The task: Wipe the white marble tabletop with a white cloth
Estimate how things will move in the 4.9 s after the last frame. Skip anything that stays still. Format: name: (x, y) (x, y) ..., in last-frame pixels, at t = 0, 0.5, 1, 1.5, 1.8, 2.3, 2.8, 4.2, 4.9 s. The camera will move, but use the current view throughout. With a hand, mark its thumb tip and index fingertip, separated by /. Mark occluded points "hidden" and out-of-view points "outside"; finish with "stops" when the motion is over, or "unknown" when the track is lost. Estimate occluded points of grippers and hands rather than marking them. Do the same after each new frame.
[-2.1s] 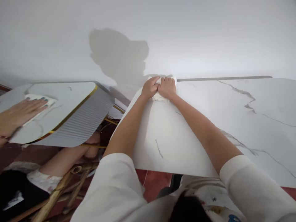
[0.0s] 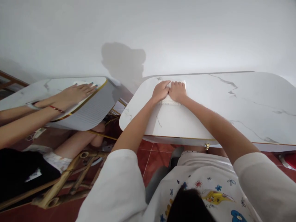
white cloth: (173, 93) (170, 81) (171, 83) (167, 103) (163, 116) (180, 120) (184, 94) (184, 93) (198, 121)
left hand: (168, 88)/(172, 82) (166, 76)/(170, 72) (168, 78)/(171, 73) (162, 98)/(167, 92) (158, 110)/(164, 102) (177, 115)/(182, 107) (182, 89)/(184, 83) (183, 89)/(186, 82) (196, 117)/(200, 106)
right hand: (170, 88)/(173, 85) (169, 76)/(170, 75) (170, 78)/(171, 76) (165, 99)/(167, 94) (161, 111)/(163, 104) (181, 116)/(181, 108) (185, 90)/(184, 86) (186, 88)/(184, 84) (201, 117)/(196, 107)

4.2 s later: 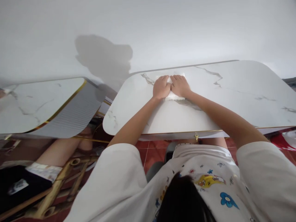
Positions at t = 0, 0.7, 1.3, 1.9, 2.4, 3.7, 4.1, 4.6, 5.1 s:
white cloth: (171, 88) (185, 115) (185, 85) (183, 71) (183, 74) (207, 101) (200, 77) (196, 70) (197, 75)
left hand: (169, 84)/(171, 76) (182, 112)/(186, 100) (183, 80)/(186, 74) (180, 66)/(183, 61) (181, 70)/(183, 64) (205, 95)/(207, 89) (198, 73)/(201, 68) (195, 64)/(197, 61) (196, 71)/(198, 65)
right hand: (172, 83)/(170, 79) (187, 111)/(182, 102) (187, 80)/(184, 75) (181, 65)/(181, 64) (183, 69)/(182, 65) (209, 96)/(202, 88) (200, 72)/(197, 68) (198, 64)/(194, 60) (200, 71)/(196, 65)

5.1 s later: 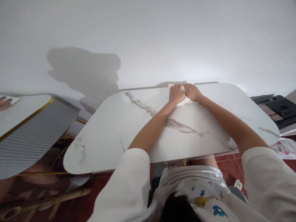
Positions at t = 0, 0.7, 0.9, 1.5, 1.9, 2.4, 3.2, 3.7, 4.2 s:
white cloth: (183, 94) (190, 133) (200, 133) (202, 106) (193, 92) (191, 88) (198, 113) (217, 130) (217, 114)
left hand: (182, 91)/(183, 85) (187, 127)/(187, 116) (199, 130)/(199, 119) (201, 100)/(199, 96) (194, 87)/(194, 83) (192, 84)/(193, 80) (198, 111)/(198, 102) (219, 126)/(215, 115) (221, 109)/(217, 103)
right hand: (185, 91)/(182, 85) (192, 127)/(186, 117) (203, 130)/(195, 119) (201, 100)/(196, 94) (194, 87)/(191, 83) (192, 83)/(189, 80) (199, 109)/(194, 103) (219, 125)/(211, 115) (219, 108)/(213, 101)

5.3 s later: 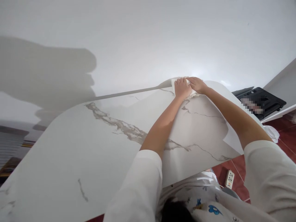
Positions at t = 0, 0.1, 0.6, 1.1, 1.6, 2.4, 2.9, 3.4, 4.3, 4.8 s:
white cloth: (186, 89) (186, 90) (200, 114) (215, 137) (222, 122) (196, 88) (197, 89) (210, 110) (238, 124) (217, 99)
left hand: (187, 84)/(186, 81) (188, 86)/(187, 81) (200, 109)/(197, 100) (216, 133)/(209, 119) (227, 119)/(219, 108) (200, 84)/(197, 78) (200, 85)/(198, 79) (214, 107)/(210, 97) (243, 119)/(234, 107) (220, 95)/(214, 90)
right hand: (188, 83)/(184, 79) (189, 85)/(185, 81) (200, 107)/(194, 99) (216, 130)/(205, 118) (225, 117)/(215, 107) (198, 82)/(194, 79) (200, 85)/(195, 80) (213, 104)/(205, 97) (243, 117)/(231, 107) (218, 94)/(211, 89)

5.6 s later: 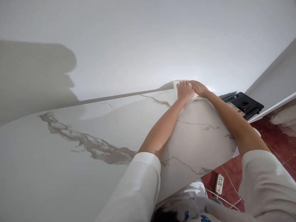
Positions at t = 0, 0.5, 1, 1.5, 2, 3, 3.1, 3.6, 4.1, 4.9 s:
white cloth: (187, 91) (195, 109) (210, 136) (224, 126) (206, 102) (202, 99) (205, 104) (226, 129) (216, 138) (182, 95)
left hand: (190, 87)/(188, 82) (198, 105)/(195, 97) (215, 131)/(209, 118) (229, 124)/(221, 113) (208, 97)/(205, 92) (205, 95)/(201, 89) (210, 100)/(205, 92) (231, 125)/(223, 112) (219, 135)/(211, 120) (185, 91)/(183, 85)
right hand: (190, 86)/(186, 83) (198, 103)/(192, 97) (213, 127)/(205, 116) (227, 120)/(218, 112) (208, 95)/(202, 91) (204, 94)/(199, 89) (208, 97)/(203, 93) (229, 121)/(220, 112) (217, 130)/(208, 121) (185, 88)/(181, 85)

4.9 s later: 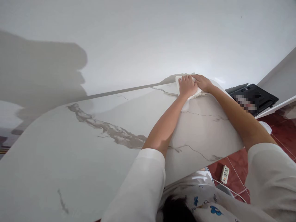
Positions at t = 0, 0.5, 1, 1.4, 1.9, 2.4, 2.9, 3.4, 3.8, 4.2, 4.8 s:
white cloth: (190, 87) (188, 87) (206, 110) (224, 132) (196, 137) (176, 99) (169, 88) (169, 95) (181, 125) (182, 147) (148, 134)
left hand: (194, 82)/(192, 77) (193, 82)/(190, 77) (212, 106)/(206, 96) (229, 129)/(220, 113) (196, 132)/(191, 121) (176, 94)/(176, 90) (167, 82)/(169, 79) (169, 91)/(170, 85) (179, 120)/(179, 112) (181, 144)/(179, 129) (142, 134)/(146, 122)
right hand: (193, 80)/(190, 76) (194, 81)/(189, 77) (211, 103)/(204, 96) (228, 124)/(218, 113) (197, 128)/(189, 118) (179, 92)/(174, 88) (171, 78)/(170, 80) (172, 87)/(169, 84) (181, 116)/(176, 108) (182, 137)/(175, 125) (149, 127)/(143, 123)

